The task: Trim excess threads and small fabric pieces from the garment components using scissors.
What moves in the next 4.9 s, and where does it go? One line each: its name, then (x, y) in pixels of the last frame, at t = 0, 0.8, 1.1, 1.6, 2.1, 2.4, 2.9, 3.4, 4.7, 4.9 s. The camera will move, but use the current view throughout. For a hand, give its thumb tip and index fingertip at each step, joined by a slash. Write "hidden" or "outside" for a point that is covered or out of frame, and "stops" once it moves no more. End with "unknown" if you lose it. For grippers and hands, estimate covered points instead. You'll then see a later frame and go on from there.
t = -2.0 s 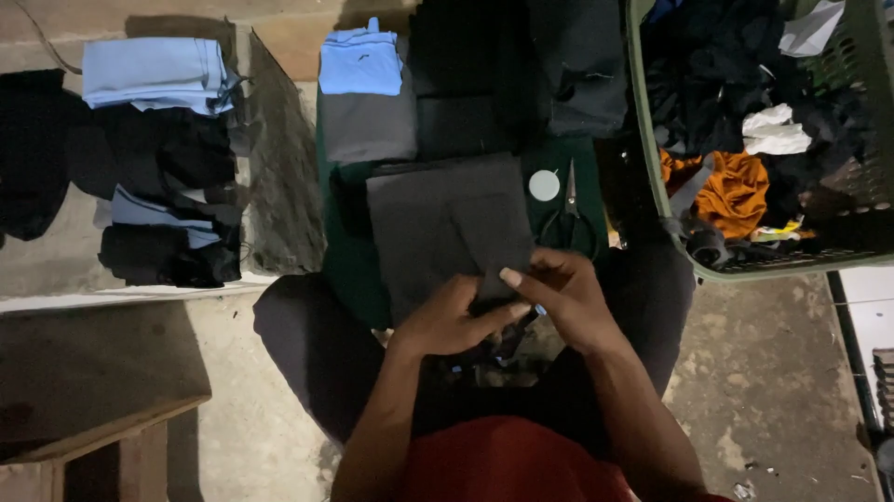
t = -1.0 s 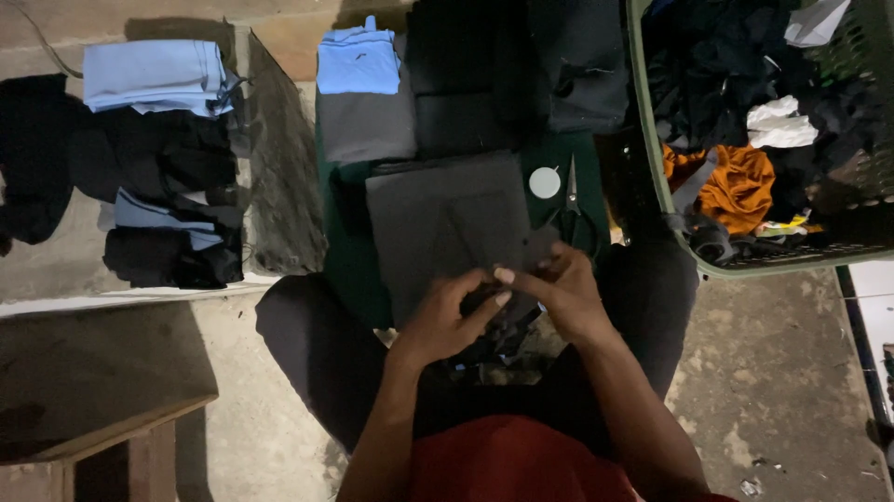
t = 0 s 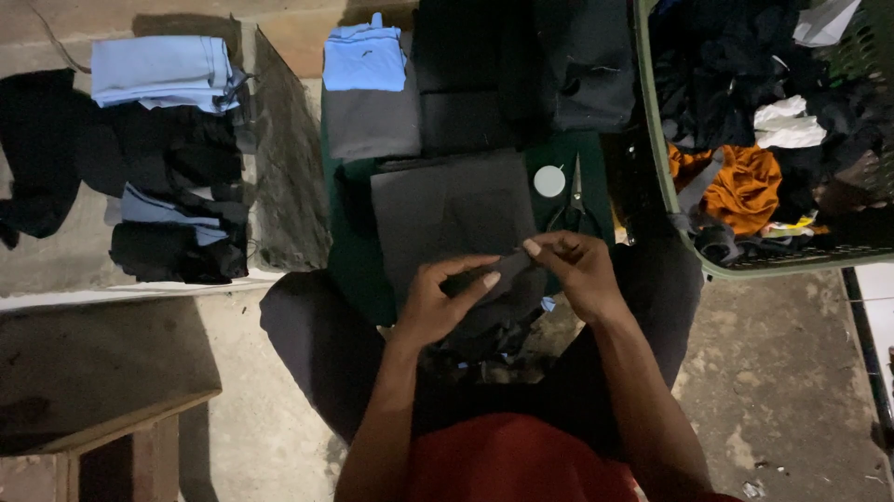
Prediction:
black-handled scissors: (576, 205) (576, 205) (576, 205) (576, 205) (578, 206) (577, 205) (603, 193) (615, 196) (588, 318) (587, 319)
dark grey fabric strip: (506, 272) (499, 284) (502, 285) (509, 290) (508, 277) (498, 269) (490, 262) (491, 260) (517, 263) (515, 266)
left hand: (493, 279)/(498, 259) (493, 273)/(501, 266) (491, 285)/(501, 277) (512, 293)/(511, 301) (526, 271)/(523, 272) (514, 267)/(510, 253) (511, 260)/(503, 239) (505, 259)/(500, 242) (517, 287)/(532, 241) (519, 287)/(531, 241)
right hand: (523, 238)/(521, 234) (508, 295)/(517, 279) (510, 294)/(511, 283) (517, 293)/(521, 285) (560, 228)/(588, 207) (558, 234)/(590, 202) (577, 208)/(614, 193) (579, 206)/(621, 185) (580, 333)/(552, 310) (574, 333)/(550, 316)

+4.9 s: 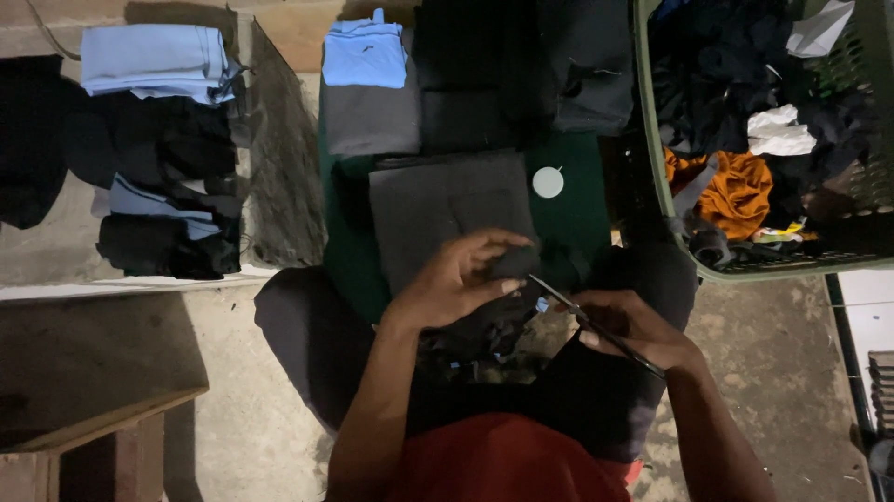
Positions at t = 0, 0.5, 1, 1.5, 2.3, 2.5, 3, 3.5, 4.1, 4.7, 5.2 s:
dark grey fabric strip: (511, 264) (500, 271) (509, 276) (514, 275) (519, 279) (520, 279) (519, 277) (519, 277) (520, 280) stops
left hand: (515, 284)/(528, 239) (501, 287)/(515, 246) (519, 305)/(536, 242) (515, 303)/(537, 249) (520, 305)/(541, 263) (521, 306)/(541, 262) (526, 309)/(546, 262) stops
right hand: (569, 331)/(545, 314) (575, 335)/(552, 316) (573, 328)/(548, 319) (573, 338)/(545, 322) (587, 334)/(560, 301) (580, 337)/(550, 309) (577, 332)/(544, 302) (581, 322)/(562, 316) (570, 336)/(555, 317) (570, 327)/(555, 303) (571, 331)/(559, 309)

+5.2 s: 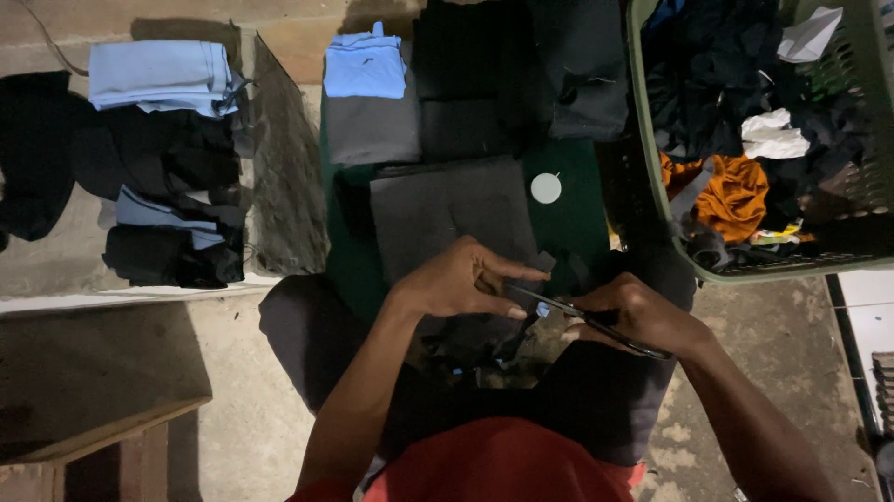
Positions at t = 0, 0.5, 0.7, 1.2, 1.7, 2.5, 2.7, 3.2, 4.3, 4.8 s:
black-handled scissors: (578, 314) (575, 315) (573, 317) (613, 261) (579, 215) (568, 206) stops
dark grey fabric strip: (517, 291) (514, 293) (510, 292) (471, 282) (427, 284) (473, 295) (470, 303) (460, 295) (473, 226) (497, 224)
left hand: (521, 317)/(539, 272) (519, 317)/(540, 273) (515, 318)/(535, 269) (493, 299)/(503, 248) (489, 289)/(484, 235) (498, 311)/(498, 262) (507, 314)/(508, 257) (475, 346)/(453, 262) (478, 145)/(467, 96) (487, 154)/(484, 131)
right hand: (567, 336)/(555, 314) (568, 330)/(555, 308) (557, 340)/(549, 322) (588, 257)/(596, 267) (567, 222)/(585, 235) (529, 264)/(557, 271) (495, 296)/(509, 253) (519, 294)/(524, 285) (487, 295)/(498, 312) (503, 296)/(502, 311)

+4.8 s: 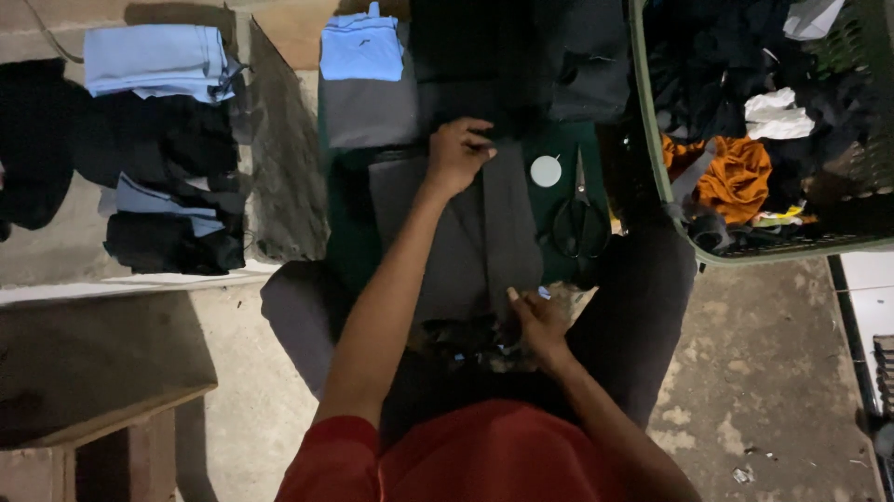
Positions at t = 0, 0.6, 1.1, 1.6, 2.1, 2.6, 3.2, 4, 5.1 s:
dark grey fabric strip: (508, 223) (508, 224) (514, 227) (512, 196) stops
dark grey fabric strip: (707, 231) (707, 231) (707, 231) (718, 213) (707, 227) (764, 206) (861, 154) (722, 187) (556, 252)
left hand: (495, 148)/(491, 125) (491, 136)/(485, 125) (530, 212)/(498, 166) (535, 259)/(501, 207) (533, 256)/(502, 206) (534, 261)/(502, 211) (569, 251)/(553, 206) (633, 241)/(627, 237) (512, 331)/(501, 320)
right hand: (512, 293)/(510, 308) (501, 291)/(506, 301) (513, 302)/(523, 299) (685, 220)/(688, 221) (699, 232)/(697, 231) (769, 185)/(758, 188) (872, 153)/(863, 179) (766, 159)/(695, 160) (589, 189)/(600, 192)

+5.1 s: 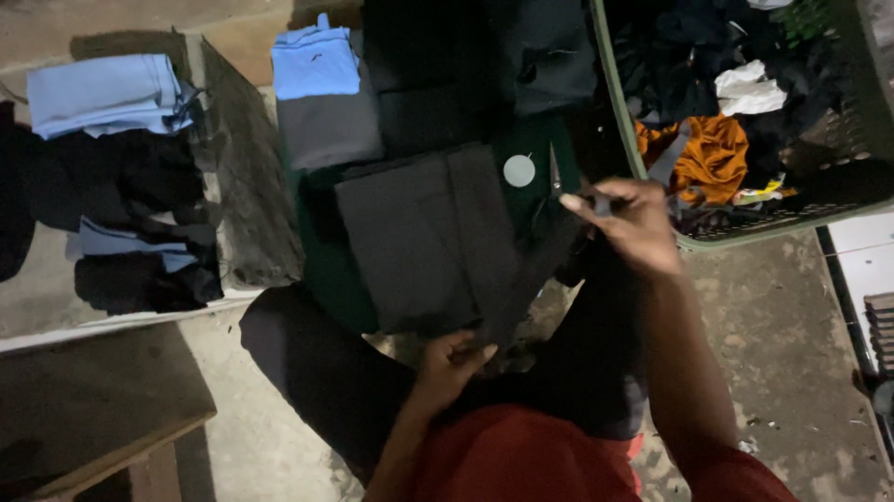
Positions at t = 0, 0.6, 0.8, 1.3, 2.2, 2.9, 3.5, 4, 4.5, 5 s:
dark grey fabric strip: (535, 272) (471, 237) (473, 247) (479, 216) (468, 223) (469, 248) (470, 249) (468, 247) (470, 251) (475, 253)
left hand: (499, 352)/(489, 338) (488, 337)/(474, 333) (464, 315)/(455, 314) (480, 309)/(466, 296) (484, 313)/(484, 307) (491, 316)/(484, 317) (483, 312)/(479, 319) (453, 314)/(455, 315) (490, 303)/(482, 301) (501, 307)/(496, 308)
right hand: (564, 201)/(576, 203) (465, 152)/(459, 151) (484, 171)/(481, 195) (484, 97)/(485, 127) (443, 122)/(440, 136) (488, 255)/(498, 256) (484, 325)/(487, 312) (503, 289)/(503, 288) (494, 235)/(489, 225) (511, 289)/(511, 284)

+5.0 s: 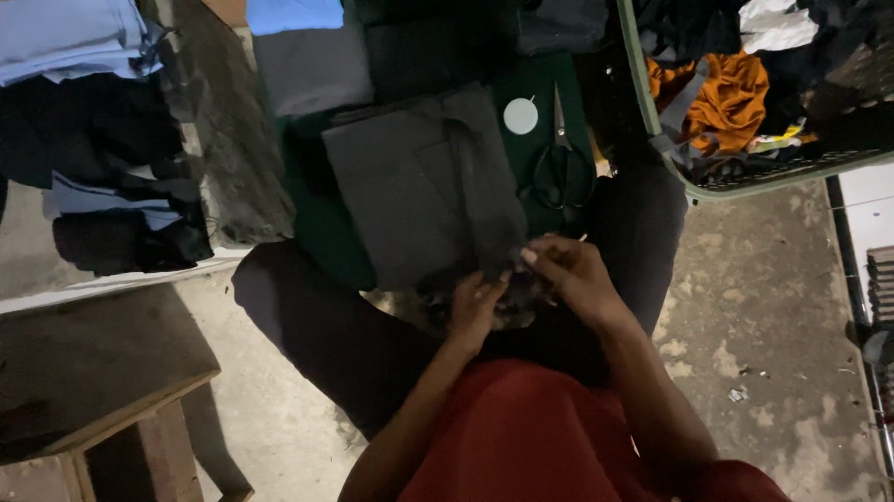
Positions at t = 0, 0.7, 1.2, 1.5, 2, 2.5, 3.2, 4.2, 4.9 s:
dark grey fabric strip: (483, 212) (484, 218) (486, 215) (485, 214) (488, 216) (490, 211) (493, 219) (416, 194) (429, 199)
left hand: (509, 269)/(502, 269) (500, 279)/(502, 280) (511, 263)/(514, 263) (519, 262)/(521, 260) (519, 270)/(514, 252) (524, 251)/(510, 250) (529, 324)/(532, 309) (396, 133)/(427, 122) (399, 138)/(431, 141)
right hand: (521, 251)/(520, 245) (529, 294)/(538, 295) (528, 289)/(560, 263) (524, 295)/(555, 269) (527, 293)/(537, 280) (519, 304)/(540, 265) (526, 260)/(537, 250) (581, 200)/(582, 202) (754, 64)/(755, 50)

